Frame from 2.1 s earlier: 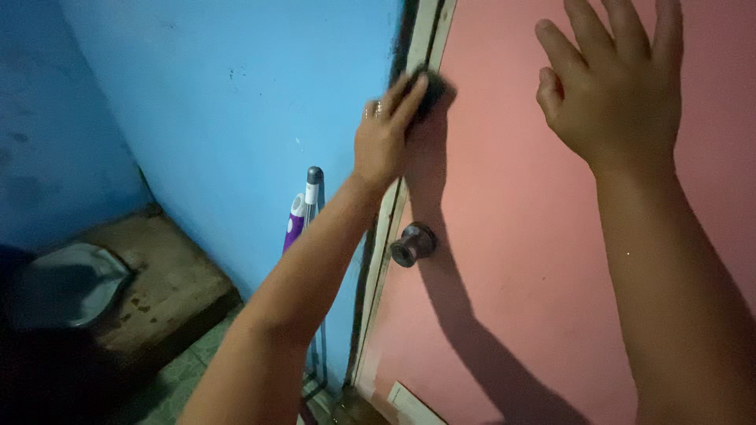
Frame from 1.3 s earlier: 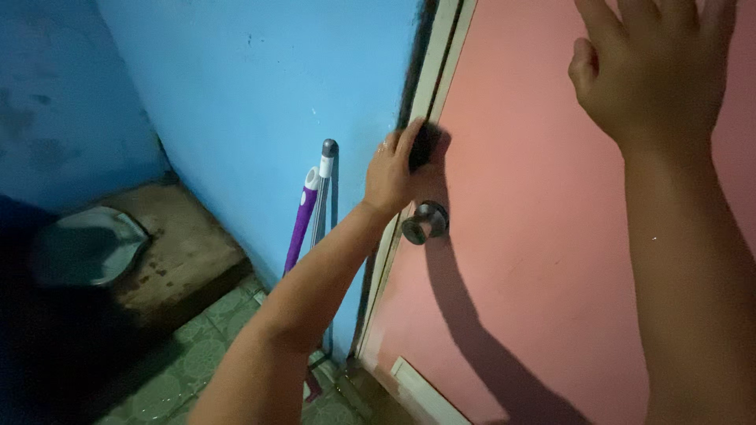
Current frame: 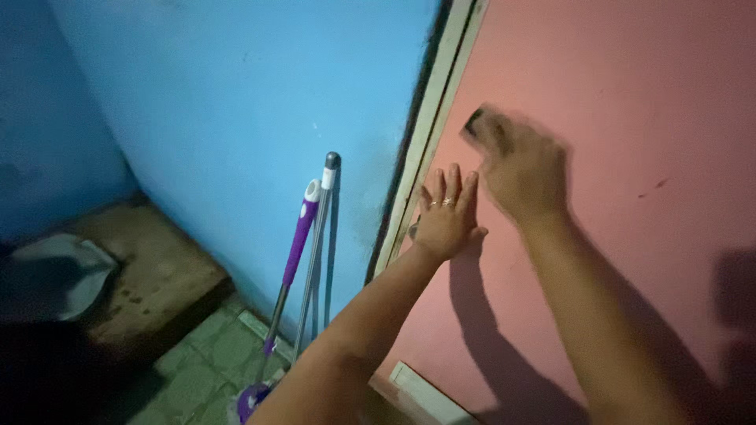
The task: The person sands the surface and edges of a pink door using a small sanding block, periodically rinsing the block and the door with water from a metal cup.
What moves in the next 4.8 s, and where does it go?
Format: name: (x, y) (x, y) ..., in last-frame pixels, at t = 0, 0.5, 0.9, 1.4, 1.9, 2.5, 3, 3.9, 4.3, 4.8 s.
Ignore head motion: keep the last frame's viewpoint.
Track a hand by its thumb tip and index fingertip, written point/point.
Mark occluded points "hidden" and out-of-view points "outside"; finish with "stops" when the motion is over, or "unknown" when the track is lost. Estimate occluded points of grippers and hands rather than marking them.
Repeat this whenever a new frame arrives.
small black scrub brush (sanding block): (480, 124) (594, 18) (490, 39) (467, 65) (463, 55) (459, 43) (475, 19) outside (480, 30) (452, 91)
left hand: (484, 235)/(470, 177) (487, 245)/(469, 178) (485, 247)/(472, 180) (485, 246)/(469, 179) (494, 237)/(439, 167) (494, 237)/(443, 165) (496, 226)/(438, 160) (515, 160)/(451, 93) (508, 163)/(462, 74) (501, 163)/(455, 81)
right hand: (495, 145)/(492, 122) (587, 51)/(607, 8) (488, 79)/(481, 41) (469, 90)/(468, 66) unknown

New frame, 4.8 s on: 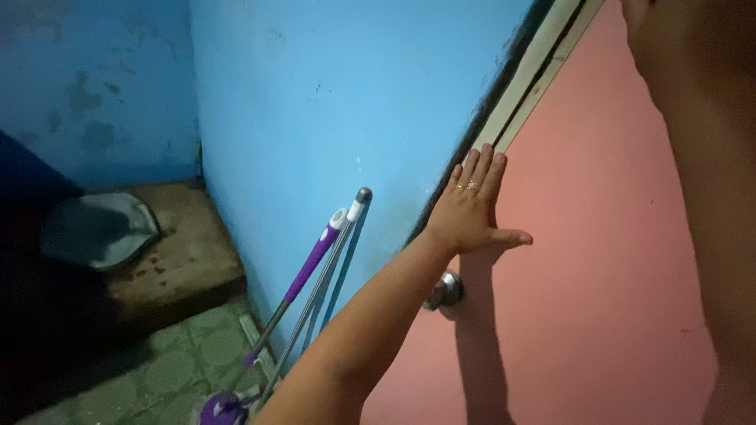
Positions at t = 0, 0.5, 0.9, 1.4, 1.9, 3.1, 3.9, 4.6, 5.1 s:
small black scrub brush (sanding block): (489, 161) (457, 201) (458, 214) (457, 201) (428, 246) (443, 248) (369, 264) (241, 269) outside
left hand: (527, 247)/(497, 154) (432, 215)/(435, 204) (458, 191)/(454, 209) (459, 222)/(449, 178) (432, 265)/(425, 228) (451, 265)/(436, 235) (361, 253)/(367, 244) (222, 261)/(239, 258) outside
right hand: (559, 92)/(568, 57) (457, 228)/(457, 201) (482, 227)/(469, 185) (550, 185)/(536, 157) (554, 178)/(540, 159) (554, 184)/(540, 165) (457, 232)/(458, 207) (240, 263)/(232, 249) outside

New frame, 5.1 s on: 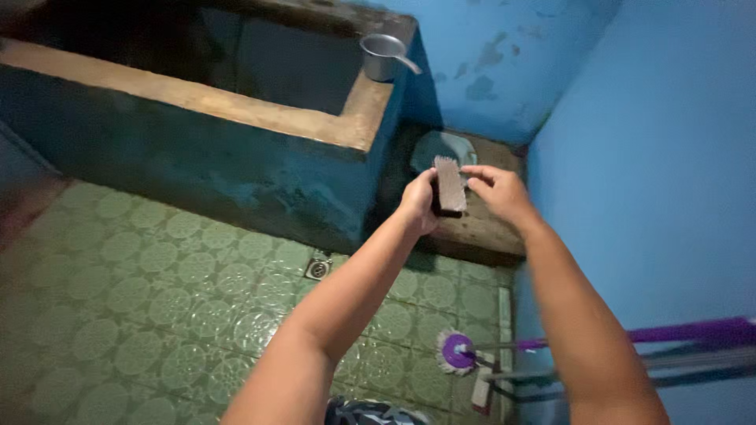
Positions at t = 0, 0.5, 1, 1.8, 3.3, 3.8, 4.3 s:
small black scrub brush (sanding block): (448, 185) (380, 137) (357, 111) (356, 108) outside outside (669, 418)
gray water dipper cup with handle: (383, 57) (383, 57) (382, 51) (391, 62) outside outside hidden
left hand: (434, 169)/(453, 172) (368, 125)/(384, 121) (346, 100)/(360, 99) (345, 100)/(357, 99) (725, 410)/outside outside (700, 408)/outside
right hand: (469, 180)/(463, 167) (417, 117)/(414, 110) (412, 82)/(417, 76) (392, 84)/(397, 89) outside outside outside

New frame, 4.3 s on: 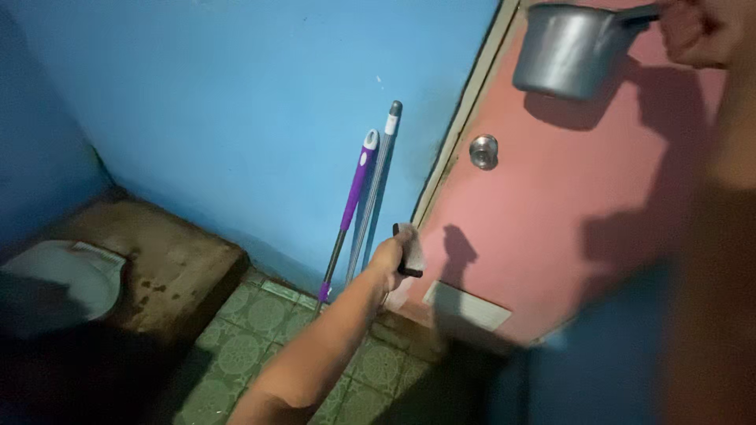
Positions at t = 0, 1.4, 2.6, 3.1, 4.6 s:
small black scrub brush (sanding block): (409, 249) (431, 269) (152, 276) outside outside
gray water dipper cup with handle: (569, 50) (571, 178) (164, 222) outside outside
left hand: (407, 231)/(415, 236) (422, 248)/(434, 254) (122, 266)/(147, 254) outside outside
right hand: (529, 206)/(528, 207) (680, 167)/(657, 174) (248, 222)/(245, 221) outside outside

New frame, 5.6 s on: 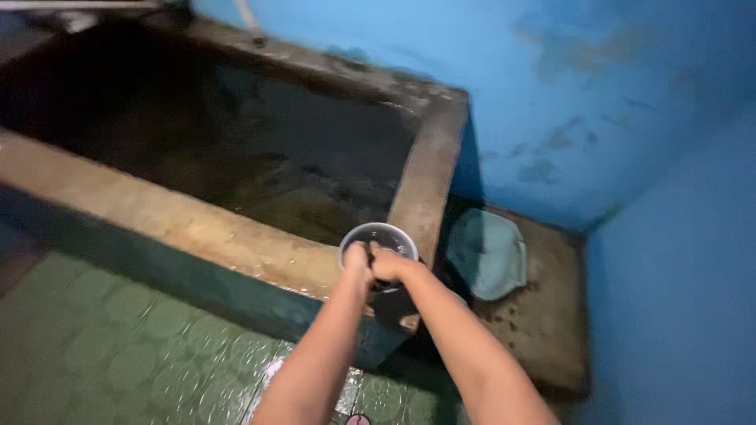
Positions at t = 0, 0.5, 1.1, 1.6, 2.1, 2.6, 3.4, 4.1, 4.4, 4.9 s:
small black scrub brush (sanding block): (370, 256) (508, 313) outside hidden outside outside outside outside hidden outside
left hand: (370, 238)/(379, 236) (507, 298)/(498, 289) outside unknown
right hand: (370, 271)/(371, 238) (498, 316)/(520, 296) outside unknown

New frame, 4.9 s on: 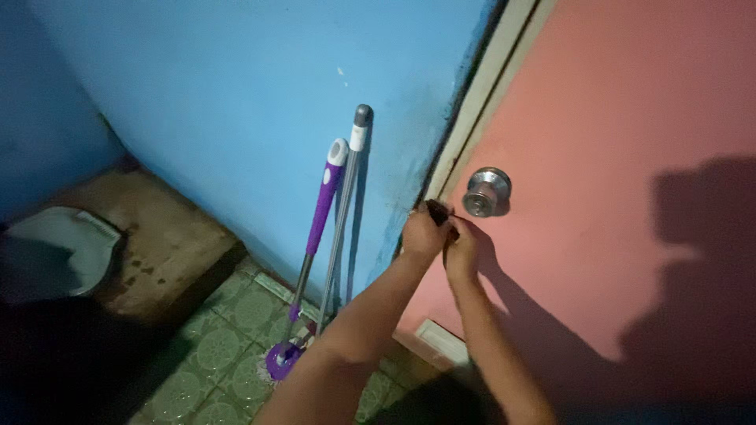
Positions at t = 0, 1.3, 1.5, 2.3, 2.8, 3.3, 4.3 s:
small black scrub brush (sanding block): (438, 215) (447, 203) (433, 231) (456, 171) (428, 225) (435, 212) (516, 108)
left hand: (449, 220)/(429, 209) (457, 215)/(443, 195) (445, 232)/(429, 222) (464, 185)/(443, 172) (439, 231)/(427, 224) (446, 217)/(428, 200) (528, 121)/(498, 92)
right hand: (457, 226)/(458, 221) (548, 123)/(552, 90) stops

